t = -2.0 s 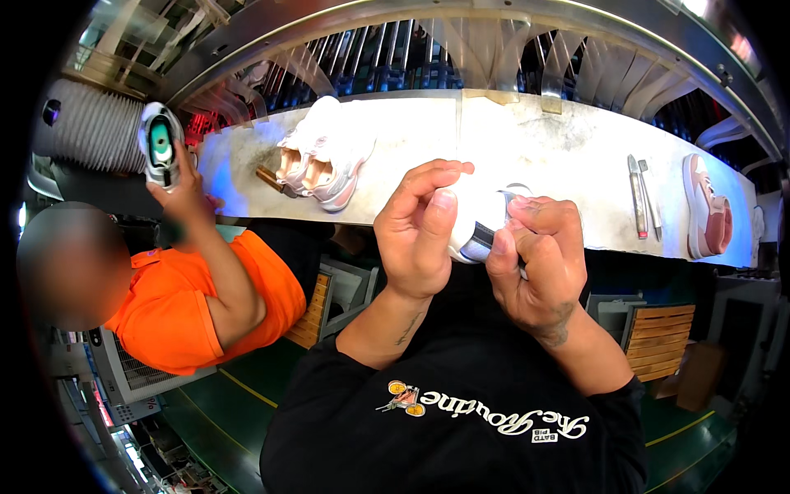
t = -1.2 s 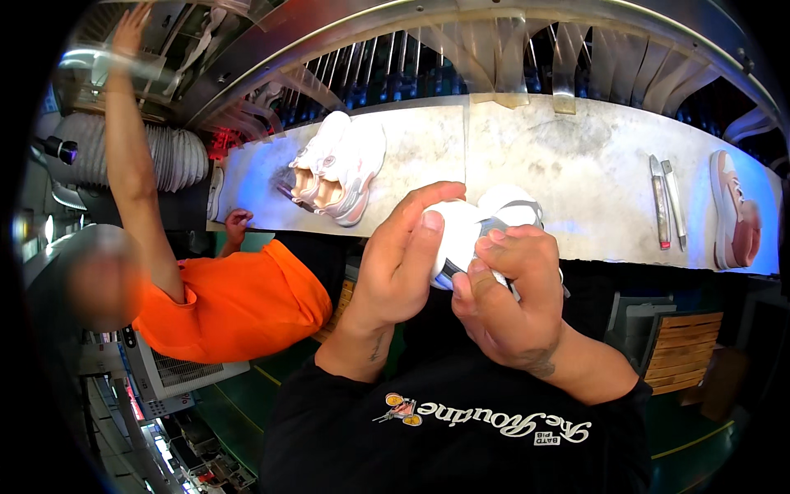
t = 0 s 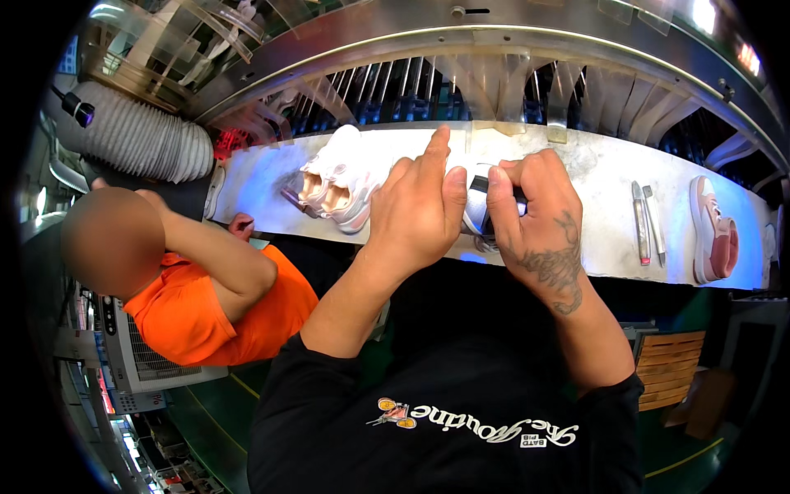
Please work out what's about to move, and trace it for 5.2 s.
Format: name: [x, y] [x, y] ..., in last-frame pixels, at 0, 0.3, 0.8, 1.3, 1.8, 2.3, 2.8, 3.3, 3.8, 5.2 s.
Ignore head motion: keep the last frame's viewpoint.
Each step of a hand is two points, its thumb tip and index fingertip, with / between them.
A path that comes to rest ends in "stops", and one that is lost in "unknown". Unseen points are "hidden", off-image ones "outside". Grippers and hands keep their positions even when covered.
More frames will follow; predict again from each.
white and grey sneaker with green last: [484, 201] [479, 214] [479, 226] [485, 234] [479, 236] [466, 236] [511, 243] [499, 242] [486, 234] [475, 214]
left hand: [463, 176]/[445, 130] [462, 221]/[455, 136] [452, 316]/[467, 198] [466, 325]/[474, 214] [458, 312]/[463, 221] [450, 317]/[450, 229] [494, 339]/[510, 242] [476, 326]/[488, 232] [463, 289]/[461, 228] [455, 256]/[427, 219]
right hand: [494, 178]/[506, 182] [459, 169]/[482, 153] [460, 283]/[469, 233] [473, 282]/[492, 261] [468, 279]/[494, 269] [459, 284]/[476, 255] [480, 309]/[510, 285] [477, 295]/[503, 284] [473, 274]/[503, 259] [458, 261]/[472, 241]

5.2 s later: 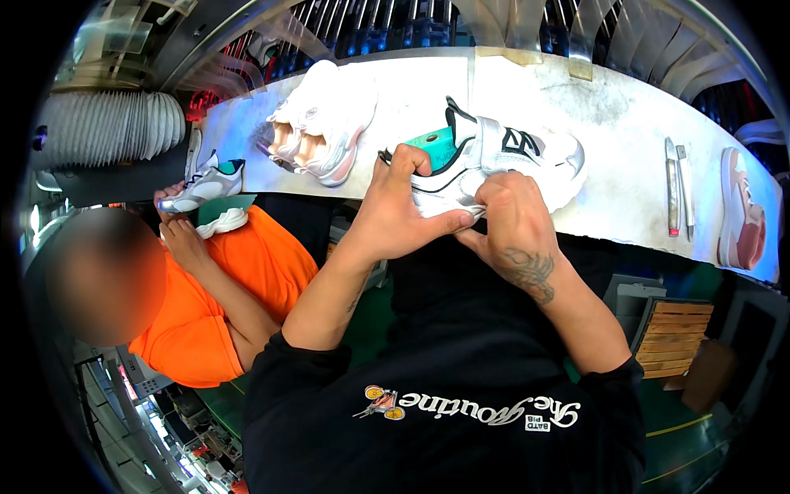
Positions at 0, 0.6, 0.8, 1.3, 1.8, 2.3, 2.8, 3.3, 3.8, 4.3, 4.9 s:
white and grey sneaker with green last: [481, 163] [489, 162] [490, 161] [480, 154] [476, 150] [489, 154] [542, 177] [611, 213] [517, 162] [514, 171] [511, 170]
utility knife with red end: [673, 186] [673, 186] [673, 186] [673, 186] [673, 186] [673, 186] [673, 186] [673, 186] [613, 181] [655, 187] [624, 211]
left hand: [457, 214]/[422, 170] [468, 214]/[431, 151] [468, 207]/[436, 148] [473, 196]/[434, 136] [484, 185]/[435, 123] [467, 184]/[445, 128] [509, 246]/[544, 142] [575, 213]/[635, 160] [496, 180]/[533, 111] [488, 192]/[528, 128] [519, 202]/[537, 125]
right hand: [461, 220]/[478, 200] [510, 216]/[548, 126] [508, 206]/[547, 132] [489, 213]/[542, 129] [502, 200]/[538, 130] [513, 205]/[545, 131] [545, 218]/[575, 140] [631, 220]/[655, 179] [620, 204]/[618, 175] [666, 156]/[661, 166] [642, 169]/[626, 191]

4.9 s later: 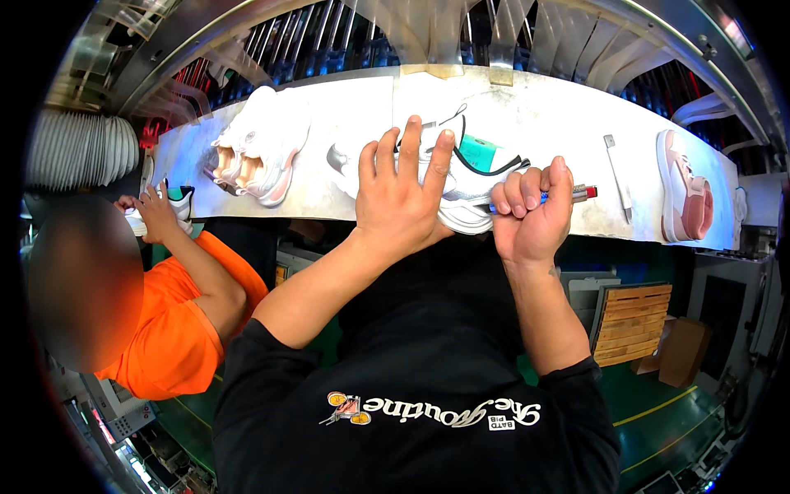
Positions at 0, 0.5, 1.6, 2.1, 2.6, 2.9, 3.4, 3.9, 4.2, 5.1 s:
white and grey sneaker with green last: [432, 175] [432, 182] [431, 173] [423, 179] [430, 185] [427, 184] [424, 181] [446, 185] [444, 184] [422, 189]
utility knife with red end: [546, 199] [528, 208] [518, 212] [525, 197] [596, 211] [496, 198] [492, 187] [548, 181] [548, 195] [551, 177]
left hand: [446, 206]/[452, 130] [458, 203]/[459, 125] [475, 217]/[463, 135] [465, 214]/[457, 147] [467, 214]/[450, 149] [460, 209]/[450, 155] [447, 207]/[452, 157] [444, 212]/[465, 152] [446, 216]/[467, 154] [435, 228]/[418, 159]
right hand: [561, 158]/[547, 181] [552, 174]/[535, 203] [526, 186]/[523, 207] [554, 151]/[544, 176] [550, 188]/[568, 179] [455, 216]/[494, 149] [458, 212]/[496, 152] [516, 171]/[517, 162] [591, 164]/[559, 181] [466, 224]/[469, 163]

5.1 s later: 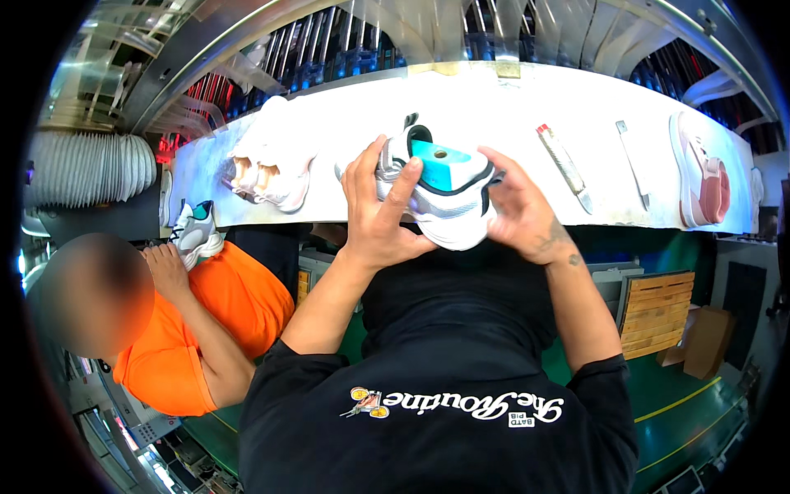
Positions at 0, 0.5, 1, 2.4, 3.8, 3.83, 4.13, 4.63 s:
white and grey sneaker with green last: [434, 188] [435, 180] [449, 168] [464, 156] [454, 182] [446, 184] [397, 218] [385, 214]
left hand: [450, 225]/[426, 158] [459, 215]/[453, 148] [433, 197]/[414, 124] [444, 185]/[431, 106] [404, 196]/[430, 120] [389, 188]/[413, 119] [397, 270]/[383, 194] [385, 251]/[352, 190]
right hand: [480, 220]/[480, 158] [446, 210]/[462, 173] [458, 202]/[512, 149] [487, 169]/[512, 139] [487, 211]/[508, 105] [486, 201]/[511, 101] [409, 255]/[452, 148] [414, 247]/[431, 164]

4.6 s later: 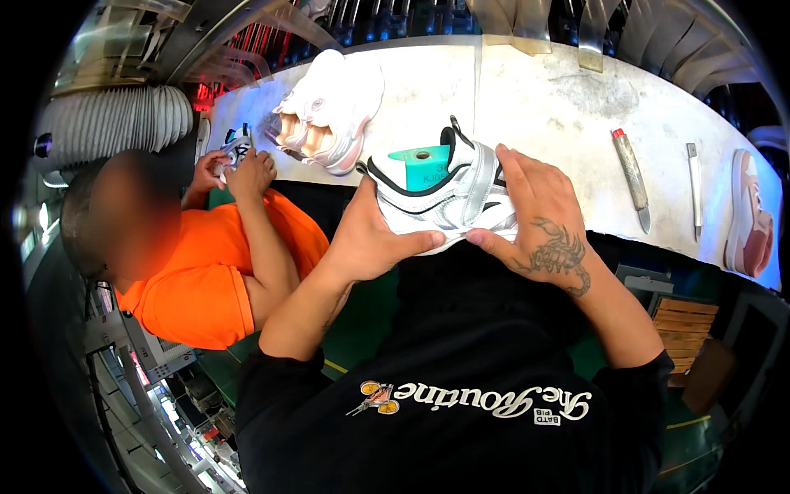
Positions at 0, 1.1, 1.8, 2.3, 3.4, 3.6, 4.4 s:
white and grey sneaker with green last: [447, 195] [580, 249] [533, 232] [538, 222] [540, 202] [540, 203] [536, 209]
left hand: [443, 236]/[412, 162] [526, 212]/[531, 187] [402, 89]/[546, 92] [541, 160]/[550, 115] [499, 158]/[501, 144] [496, 155]/[499, 137] [491, 155]/[500, 126]
right hand: [472, 234]/[503, 149] [563, 306]/[603, 261] [501, 298]/[575, 276] [508, 288]/[572, 261] [510, 269]/[559, 227] [511, 268]/[560, 230] [516, 279]/[559, 229]

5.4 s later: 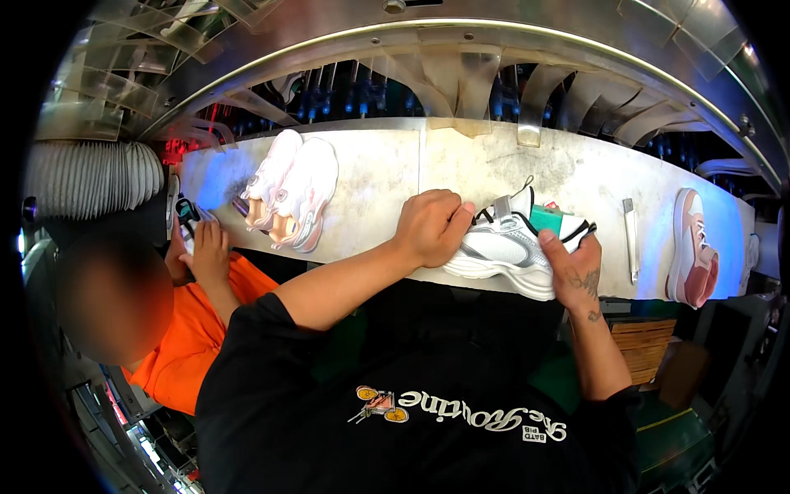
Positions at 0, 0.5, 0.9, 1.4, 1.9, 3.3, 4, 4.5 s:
white and grey sneaker with green last: [509, 245] [508, 259] [493, 258] [488, 270] [482, 267] [452, 281] [460, 283] [460, 281]
left hand: [464, 212]/[449, 225] [467, 227]/[462, 223] [466, 237]/[462, 214] [431, 185]/[490, 195] [461, 185]/[485, 202] [465, 263]/[465, 229] [463, 214]/[470, 218] [466, 192]/[468, 214]
right hand: [537, 235]/[547, 220] [521, 267]/[540, 238] [500, 287]/[530, 258] [466, 319]/[510, 306] [448, 322]/[488, 313] [439, 283]/[465, 225] [448, 270]/[496, 223] [452, 258]/[478, 221]

